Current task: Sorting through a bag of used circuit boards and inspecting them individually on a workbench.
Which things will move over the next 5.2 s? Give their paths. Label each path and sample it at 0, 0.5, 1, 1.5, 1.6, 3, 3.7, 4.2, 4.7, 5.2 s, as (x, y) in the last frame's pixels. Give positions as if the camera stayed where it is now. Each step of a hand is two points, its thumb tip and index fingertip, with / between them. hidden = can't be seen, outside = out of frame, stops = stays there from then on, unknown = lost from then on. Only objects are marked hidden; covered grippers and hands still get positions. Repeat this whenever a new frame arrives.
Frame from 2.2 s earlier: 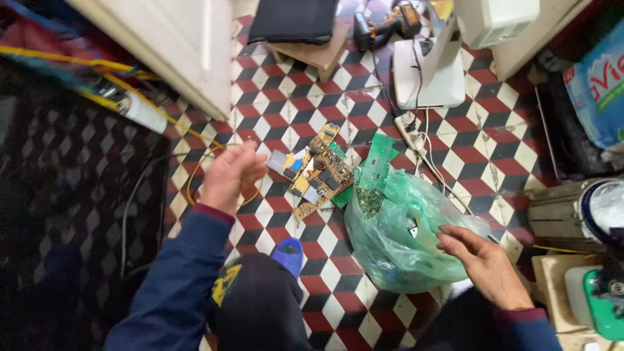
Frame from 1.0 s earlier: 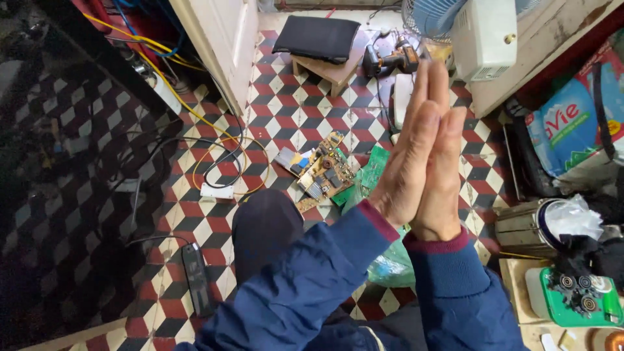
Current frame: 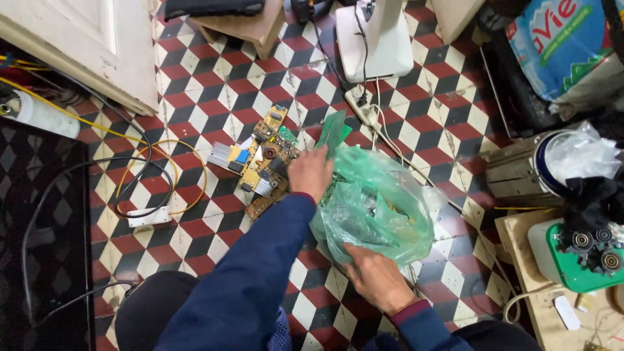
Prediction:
green plastic bag: (375, 210) (376, 216) (381, 231) (374, 228) (374, 228) (363, 229) (371, 245) (371, 245) (374, 238) (375, 239)
long green circuit board: (331, 135) (281, 137) (326, 137) stops
brown circuit board with blue capacitor and coil: hidden hidden hidden (360, 231) (362, 233) (393, 261) (303, 214) (279, 176) (288, 187) (288, 187)
left hand: (329, 160)/(322, 148) (259, 143)/(270, 147) (373, 230)/(365, 194) (378, 299)/(375, 303) (373, 305)/(374, 304) (357, 318)/(362, 292) (286, 222)/(288, 215) (275, 180)/(253, 175) (354, 276)/(348, 256) (337, 278)/(342, 283)
right hand: (350, 268)/(347, 246) (366, 296)/(352, 288) (376, 321)/(368, 302) (394, 252)/(382, 244) (408, 245)/(404, 224) (429, 255)/(421, 247) (375, 253)/(367, 236) (368, 288)/(367, 262) (380, 271)/(375, 269) (409, 236)/(412, 238)

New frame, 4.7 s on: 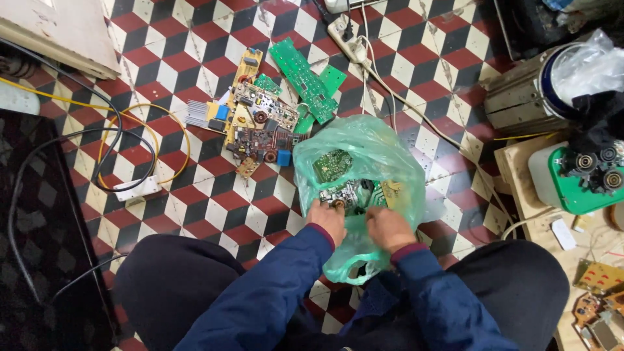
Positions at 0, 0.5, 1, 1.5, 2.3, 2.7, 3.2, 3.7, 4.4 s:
green plastic bag: (361, 190) (362, 191) (355, 186) (362, 190) (349, 179) (347, 185) (347, 190) (361, 191) (362, 189)
yellow display board and heatsink board bundle: (382, 196) (382, 196) (376, 203) (378, 200) (382, 200) (373, 199) (363, 199) (360, 188) (353, 186)
left hand: (344, 229)/(337, 209) (327, 232)/(333, 236) (366, 245)/(360, 240) (364, 240)/(357, 240) (382, 216)/(371, 197) (377, 213)/(364, 189) (375, 213)/(353, 181) (374, 189)/(350, 180) (347, 167)/(331, 165)
right hand: (371, 221)/(365, 220) (398, 183)/(403, 184) (400, 202)/(402, 202) (403, 186)/(404, 198) (391, 203)/(396, 205) (369, 183)/(389, 193) (380, 178)/(378, 180) (406, 180)/(404, 159) (389, 209)/(386, 190)

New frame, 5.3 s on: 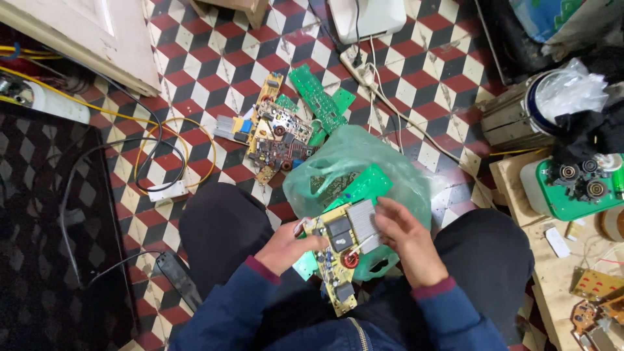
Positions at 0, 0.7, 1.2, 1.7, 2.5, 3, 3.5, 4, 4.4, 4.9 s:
yellow display board and heatsink board bundle: (343, 239) (341, 216) (335, 196) (326, 200) (318, 195) (308, 214) (309, 219) (326, 234) (327, 234) (365, 225)
left hand: (331, 241)/(327, 238) (287, 206)/(326, 203) (298, 196)/(310, 187) (303, 204)/(310, 194) (293, 203)/(301, 183) (286, 229)/(293, 203) (286, 233)/(294, 206) (306, 257)/(316, 220) (310, 254)/(318, 219) (372, 273)/(356, 226)
right hand: (375, 217)/(377, 200) (383, 218)/(374, 206) (383, 193)/(368, 188) (346, 196)/(350, 184) (459, 140)/(444, 131) (425, 121)/(400, 117) (385, 102)/(363, 101) (342, 54)/(329, 60) (364, 109)/(353, 116) (374, 209)/(362, 198)

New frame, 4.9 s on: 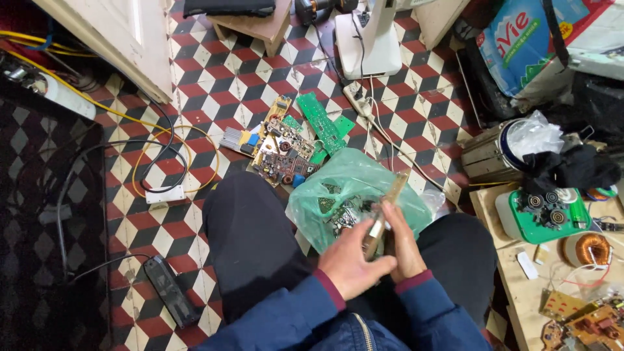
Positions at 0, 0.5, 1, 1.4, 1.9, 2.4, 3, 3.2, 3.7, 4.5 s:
yellow display board and heatsink board bundle: (380, 222) (413, 229) (414, 229) (416, 232) (402, 233) (387, 236) (375, 232) (373, 231) (377, 231) (360, 199)
left hand: (390, 263)/(371, 223) (404, 242)/(410, 239) (365, 225)/(356, 229) (359, 210)/(344, 208) (379, 244)/(376, 232) (395, 249)/(384, 239) (377, 260)/(373, 235) (374, 252)/(369, 229) (372, 252)/(369, 236) (374, 216)/(359, 217)
right hand: (390, 207)/(376, 200) (441, 203)/(411, 191) (458, 196)/(424, 191) (452, 199)/(426, 193) (435, 202)/(413, 202) (416, 196)/(409, 196) (386, 215)/(387, 212) (383, 216)/(385, 219) (376, 220)/(376, 219) (393, 215)/(392, 216)

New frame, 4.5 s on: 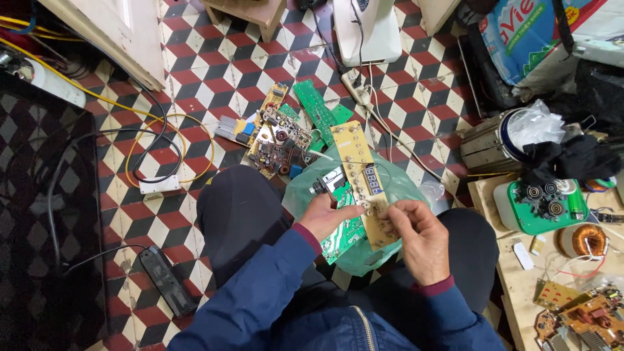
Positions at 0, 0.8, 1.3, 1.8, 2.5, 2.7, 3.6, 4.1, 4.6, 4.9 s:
green plastic bag: (351, 210) (351, 210) (351, 210) (351, 210) (351, 210) (351, 210) (351, 210) (351, 210) (347, 175) (347, 183)
yellow display board and heatsink board bundle: (358, 193) (358, 180) (370, 186) (368, 190) (371, 193) (366, 190) (273, 91) (267, 82) (260, 80) (260, 83)
left hand: (372, 211)/(356, 211) (364, 198)/(343, 213) (370, 208)/(336, 218) (362, 212)/(345, 212) (366, 211)/(349, 210) (362, 208)/(347, 209) (300, 117)/(278, 104) (288, 102)/(269, 91) (280, 98)/(270, 91) (285, 99)/(265, 89)
right hand: (391, 210)/(391, 211) (414, 189)/(413, 194) (400, 186)/(399, 176) (379, 185)/(377, 179) (418, 173)/(418, 172) (428, 179)/(430, 176) (403, 202)/(391, 191) (344, 215)/(344, 215) (345, 185)/(350, 185) (368, 167)/(364, 172)

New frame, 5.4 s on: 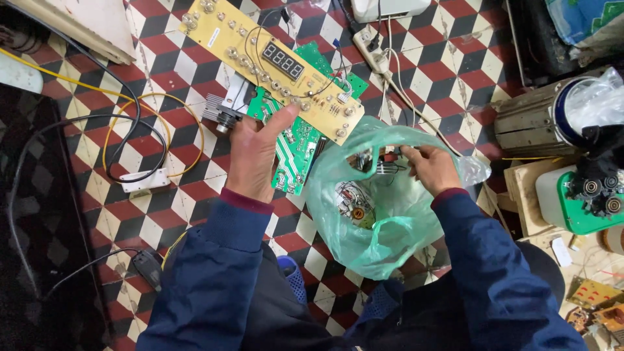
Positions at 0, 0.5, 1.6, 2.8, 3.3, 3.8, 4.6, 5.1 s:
green plastic bag: (382, 200) (382, 200) (388, 201) (395, 210) (418, 206) (395, 213) (398, 201) (553, 246)
yellow display board and heatsink board bundle: (273, 82) (281, 85) (274, 91) (268, 99) (285, 98) (279, 96) (273, 86) (300, 73)
orange-brown circuit board with grey heatsink: (380, 161) (390, 159) (369, 150) (403, 193) (403, 193) (403, 193) hidden hidden
left hand: (320, 102)/(293, 106) (323, 106)/(299, 118) (303, 121)/(286, 105) (282, 128)/(280, 113) (299, 130)/(297, 117) (317, 123)/(292, 111) (286, 115)/(281, 118) (286, 125)/(314, 102)
right hand: (404, 147)/(408, 162) (417, 142)/(416, 155) (382, 138)/(389, 141) (372, 229)/(377, 219) (397, 237)/(397, 220) (417, 254)/(405, 221) (400, 218)/(412, 233) (591, 185)/(567, 201)

